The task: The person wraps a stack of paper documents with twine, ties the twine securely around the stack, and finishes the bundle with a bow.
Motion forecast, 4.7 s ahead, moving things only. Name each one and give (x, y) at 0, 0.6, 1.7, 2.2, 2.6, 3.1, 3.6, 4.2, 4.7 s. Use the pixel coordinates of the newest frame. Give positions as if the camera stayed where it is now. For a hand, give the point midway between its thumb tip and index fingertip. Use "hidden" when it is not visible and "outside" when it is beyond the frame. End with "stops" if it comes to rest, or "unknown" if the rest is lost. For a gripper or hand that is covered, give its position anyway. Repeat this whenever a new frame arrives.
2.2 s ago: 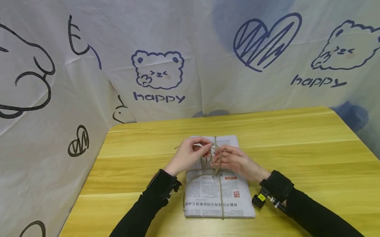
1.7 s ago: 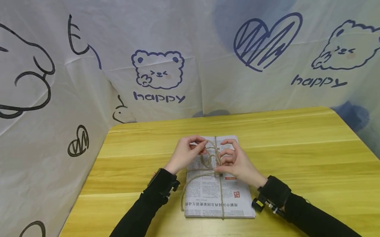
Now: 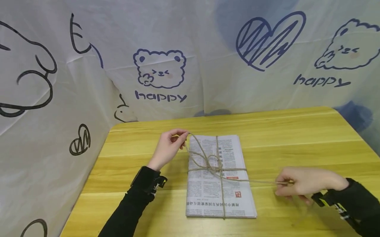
left hand: (187, 133) (199, 143) (190, 147) (193, 145) (193, 144) (193, 144) (196, 145) stops
right hand: (277, 191) (256, 182) (224, 162) (213, 160) (214, 158) (215, 160) (219, 154) (216, 150) (218, 146)

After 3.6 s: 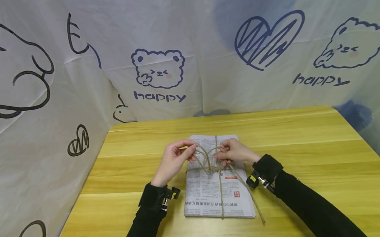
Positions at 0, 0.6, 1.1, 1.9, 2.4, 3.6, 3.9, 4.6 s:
left hand: (195, 146) (196, 147) (196, 147) (197, 148) (200, 150) (208, 169) (207, 177) (206, 179)
right hand: (218, 154) (215, 150) (217, 145) (214, 152) (216, 147) (217, 150) (218, 145) (210, 147)

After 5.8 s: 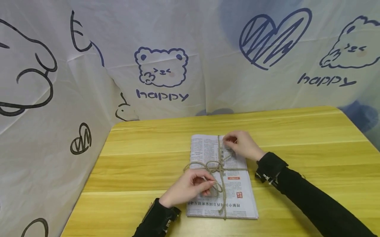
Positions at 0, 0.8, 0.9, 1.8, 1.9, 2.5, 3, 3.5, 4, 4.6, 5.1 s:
left hand: (212, 180) (216, 163) (214, 161) (213, 157) (211, 157) (200, 159) (197, 161) (207, 164) (204, 163) (201, 161) (195, 161)
right hand: (221, 140) (223, 164) (225, 163) (242, 163) (243, 161) (253, 154) (254, 156) (235, 169) (239, 181) (248, 162) (252, 160)

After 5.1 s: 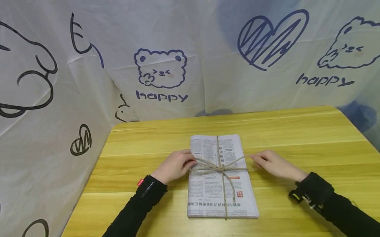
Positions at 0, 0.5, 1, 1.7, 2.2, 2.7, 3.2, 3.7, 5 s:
left hand: (195, 161) (192, 163) (195, 164) (193, 163) (200, 167) (203, 167) (201, 163) (198, 162) (184, 163)
right hand: (251, 160) (249, 159) (233, 170) (244, 184) (239, 171) (237, 168) (240, 168) (243, 171) (256, 171)

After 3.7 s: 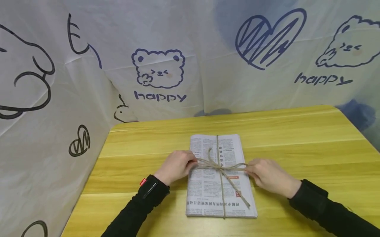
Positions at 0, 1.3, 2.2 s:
left hand: (196, 162) (182, 164) unknown
right hand: (242, 170) (255, 170) unknown

